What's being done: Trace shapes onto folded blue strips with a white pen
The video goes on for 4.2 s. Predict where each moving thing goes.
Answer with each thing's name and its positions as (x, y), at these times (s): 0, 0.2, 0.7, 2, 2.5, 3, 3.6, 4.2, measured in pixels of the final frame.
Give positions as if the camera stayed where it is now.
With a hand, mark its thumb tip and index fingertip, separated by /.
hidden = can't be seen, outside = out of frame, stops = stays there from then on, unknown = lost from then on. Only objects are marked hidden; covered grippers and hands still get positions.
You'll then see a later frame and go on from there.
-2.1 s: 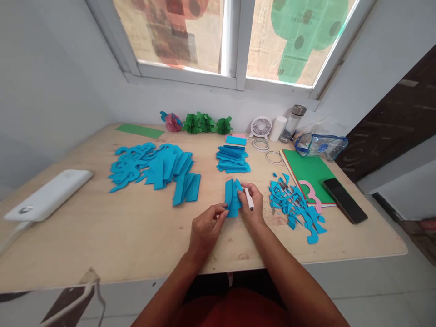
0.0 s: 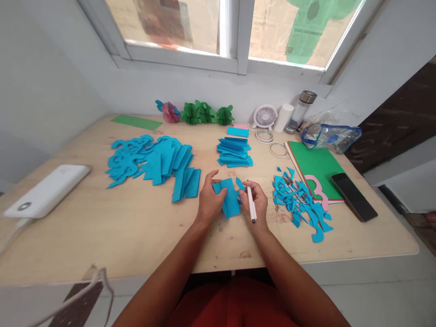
white pen: (247, 206) (248, 208) (258, 206) (257, 208) (258, 207) (269, 198) (276, 200) (245, 203)
blue cut-out paper template: (236, 189) (237, 192) (234, 190) (238, 192) (240, 191) (254, 189) (255, 193) (230, 201)
folded blue paper strip: (232, 198) (231, 197) (235, 199) (237, 203) (239, 202) (251, 193) (255, 185) (256, 188)
folded blue paper strip: (223, 199) (222, 200) (224, 202) (228, 207) (229, 206) (225, 202) (229, 201) (229, 195)
left hand: (224, 190)/(219, 172) (225, 190)/(217, 172) (229, 190)/(220, 175) (231, 197)/(233, 185) (232, 194)/(232, 183) (217, 192)/(216, 177) (219, 205)/(224, 197) (224, 211)/(228, 202)

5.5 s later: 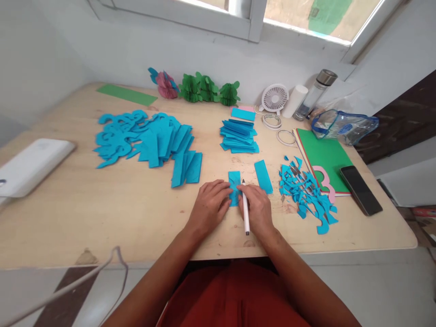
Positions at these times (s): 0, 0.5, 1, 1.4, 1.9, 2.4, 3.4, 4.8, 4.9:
left hand: (227, 199)/(236, 193) (226, 199)/(232, 187) (226, 198)/(232, 187) (227, 201)/(233, 191) (226, 200)/(234, 189) (224, 199)/(233, 185) (225, 200)/(232, 185) (226, 201)/(234, 193) (226, 201)/(234, 192)

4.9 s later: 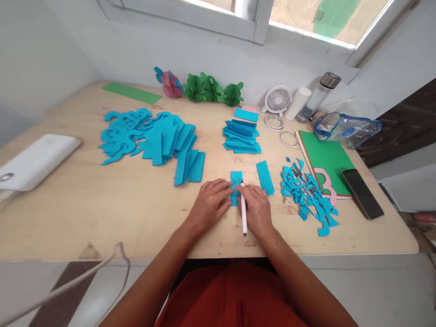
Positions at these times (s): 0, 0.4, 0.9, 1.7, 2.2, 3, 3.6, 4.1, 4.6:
left hand: (227, 200)/(236, 192) (228, 200)/(235, 193) (228, 200)/(235, 193) (227, 200)/(236, 191) (224, 196)/(235, 190) (226, 200)/(233, 200) (228, 200)/(232, 202) stops

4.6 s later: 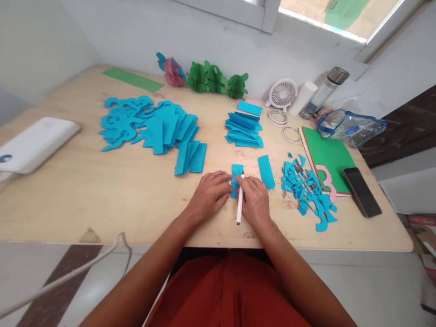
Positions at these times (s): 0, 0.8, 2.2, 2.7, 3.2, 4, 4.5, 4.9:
left hand: (228, 192)/(232, 197) (227, 191)/(234, 187) (227, 188)/(231, 185) (229, 190)/(236, 188) (229, 190)/(237, 185) stops

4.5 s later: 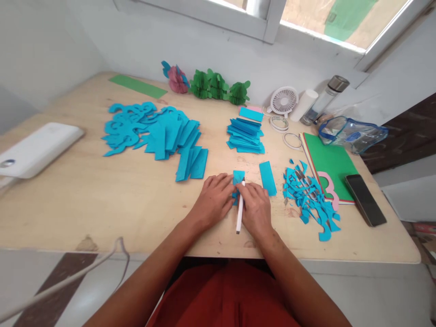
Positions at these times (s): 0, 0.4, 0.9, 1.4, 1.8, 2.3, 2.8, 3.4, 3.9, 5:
white pen: (240, 207) (240, 206) (240, 207) (241, 206) (265, 187) (258, 170) (257, 169) (255, 171) (256, 173) (260, 183)
folded blue paper strip: (238, 179) (238, 179) (239, 179) (239, 179) (241, 189) stops
right hand: (241, 196)/(233, 188) (241, 196)/(233, 188) (241, 196)/(234, 188) (241, 196)/(234, 188) (249, 180)/(243, 175) (242, 170)/(242, 172) (241, 169)/(241, 172) (241, 171)/(240, 173) (243, 173)/(242, 177) (246, 181)/(246, 183)

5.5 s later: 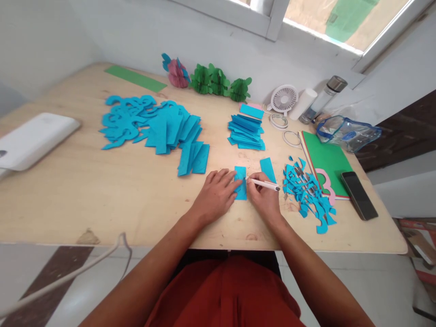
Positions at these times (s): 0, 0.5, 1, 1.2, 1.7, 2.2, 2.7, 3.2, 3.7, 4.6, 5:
white pen: (262, 183) (262, 187) (263, 186) (264, 185) (265, 187) (268, 194) (264, 200) (262, 206) (271, 205) (256, 212) (262, 206)
right hand: (250, 180)/(248, 183) (250, 183)/(247, 186) (249, 184)/(247, 187) (249, 184)/(248, 186) (250, 186)/(249, 187) (253, 190)/(251, 193) (253, 195)/(249, 197) (251, 199)/(247, 200) (255, 198)/(252, 201) (247, 201)/(239, 192) (247, 202)/(242, 200)

